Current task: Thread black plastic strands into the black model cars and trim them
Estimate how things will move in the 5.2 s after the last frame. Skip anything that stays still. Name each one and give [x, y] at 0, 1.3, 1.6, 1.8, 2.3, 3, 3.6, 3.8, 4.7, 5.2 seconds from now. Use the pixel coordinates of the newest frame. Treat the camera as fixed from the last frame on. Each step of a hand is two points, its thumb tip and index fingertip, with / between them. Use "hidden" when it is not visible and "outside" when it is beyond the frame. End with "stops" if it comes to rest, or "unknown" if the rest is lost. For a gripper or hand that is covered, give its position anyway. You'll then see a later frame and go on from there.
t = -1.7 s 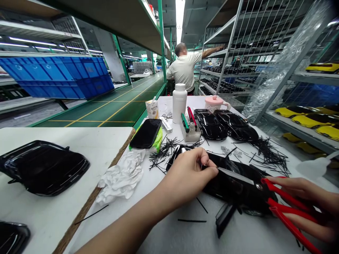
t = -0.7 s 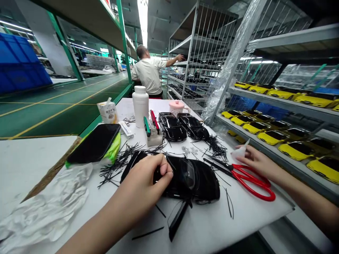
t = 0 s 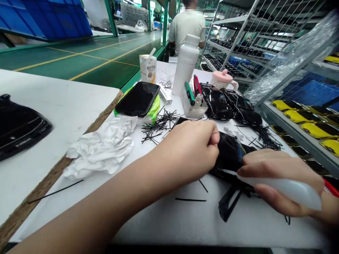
translucent glue bottle: hidden hidden hidden outside [314, 148] [323, 147] [335, 145] stops
black tweezers: [286, 160] [286, 160] [286, 160] [286, 160] [286, 160] outside outside outside [294, 184] [292, 186]
left hand: [208, 147]/[212, 149] [209, 150]/[215, 153] [210, 147]/[210, 150] [212, 148]/[210, 153] [227, 155]/[223, 162] [229, 159]/[230, 161] [231, 156]/[229, 160] [232, 157]/[230, 161] [210, 157]/[220, 150] [209, 157]/[223, 150]
right hand: [253, 184]/[241, 182] [246, 189]/[235, 188] outside/[301, 141] [331, 115]/[319, 93] [304, 154]/[309, 152] [320, 142]/[314, 139] [289, 161]/[282, 153] [286, 159]/[276, 152] [258, 183]/[252, 184] [258, 184]/[251, 184]

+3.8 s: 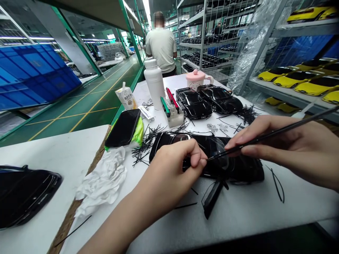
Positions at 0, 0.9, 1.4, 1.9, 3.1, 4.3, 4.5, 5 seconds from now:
black tweezers: [275, 133] [264, 165] [259, 168] [257, 172] hidden [244, 165] [234, 154] [232, 152]
left hand: [201, 161]/[191, 169] [192, 163]/[193, 157] [191, 163]/[196, 156] [191, 163]/[195, 157] [185, 165]/[192, 157] [186, 165]/[191, 155] [186, 164]/[193, 150] [188, 164]/[193, 151]
right hand: [238, 153]/[231, 148] [237, 176]/[228, 180] [235, 177]/[225, 181] [235, 177]/[222, 180] unknown

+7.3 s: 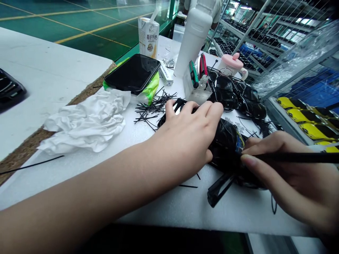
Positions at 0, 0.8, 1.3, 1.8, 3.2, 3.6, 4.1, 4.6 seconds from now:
black tweezers: [291, 157] [288, 157] [272, 159] [264, 160] hidden hidden hidden [320, 164]
thin metal pick: hidden hidden hidden hidden [264, 141] [245, 144] [270, 151] outside
left hand: [200, 145]/[214, 130] [196, 146]/[214, 130] [197, 146]/[210, 132] [203, 149]/[210, 127] [201, 153]/[219, 118] [195, 154]/[218, 115] [186, 175]/[216, 116] [200, 209]/[223, 118]
right hand: [244, 158]/[249, 163] [234, 161]/[237, 166] unknown

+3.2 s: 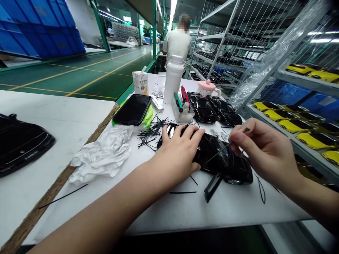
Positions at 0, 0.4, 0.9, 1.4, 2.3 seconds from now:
thin metal pick: [229, 145] [220, 149] [232, 152] [253, 96] hidden
left hand: [197, 163]/[204, 132] [192, 165]/[202, 130] [186, 183]/[200, 132] [201, 208]/[205, 133] [181, 162]/[192, 144]
right hand: [232, 134]/[239, 144] [220, 144]/[228, 152] [233, 151]/[244, 158] [258, 83]/[260, 91] [186, 91]/[186, 93]

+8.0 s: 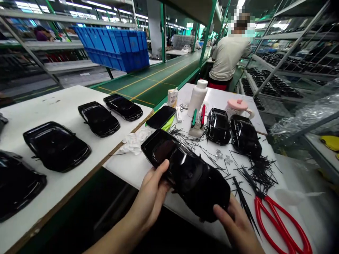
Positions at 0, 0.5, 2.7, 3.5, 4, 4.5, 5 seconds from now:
black tweezers: [245, 203] hidden [258, 189] [200, 181] [203, 169] [254, 177] [240, 199]
black model car: [185, 173] [182, 172] [186, 170] [184, 166] [183, 163] stops
black plastic strand: hidden hidden hidden hidden hidden [168, 172] [159, 175]
left hand: [169, 158]/[174, 154] [150, 190]/[159, 175] [159, 160]/[156, 144] [159, 162]/[156, 145] [164, 171]/[165, 173] [167, 167]/[167, 171] [166, 168]/[164, 168]
right hand: [213, 205]/[206, 186] [221, 199]/[226, 185] [235, 181]/[238, 176] [188, 171]/[183, 166] [193, 166]/[195, 169] [244, 168]/[237, 172] [233, 164]/[233, 166]

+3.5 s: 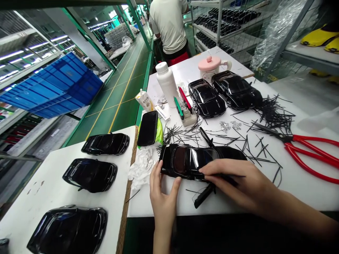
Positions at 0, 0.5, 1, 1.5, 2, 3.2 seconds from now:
black tweezers: [228, 178] [222, 161] [280, 138] [270, 158] stops
black plastic strand: hidden hidden [190, 183] [184, 193] [180, 194] [192, 182]
left hand: [176, 176]/[161, 162] [186, 183]/[189, 187] [186, 178]/[188, 185] [186, 179]/[184, 184] [183, 180]/[182, 185] [188, 180]/[184, 179]
right hand: [210, 176]/[201, 176] [211, 168]/[214, 167] [266, 138]/[259, 144] [244, 128]/[244, 130] [234, 131]/[234, 127] [232, 141]/[241, 145]

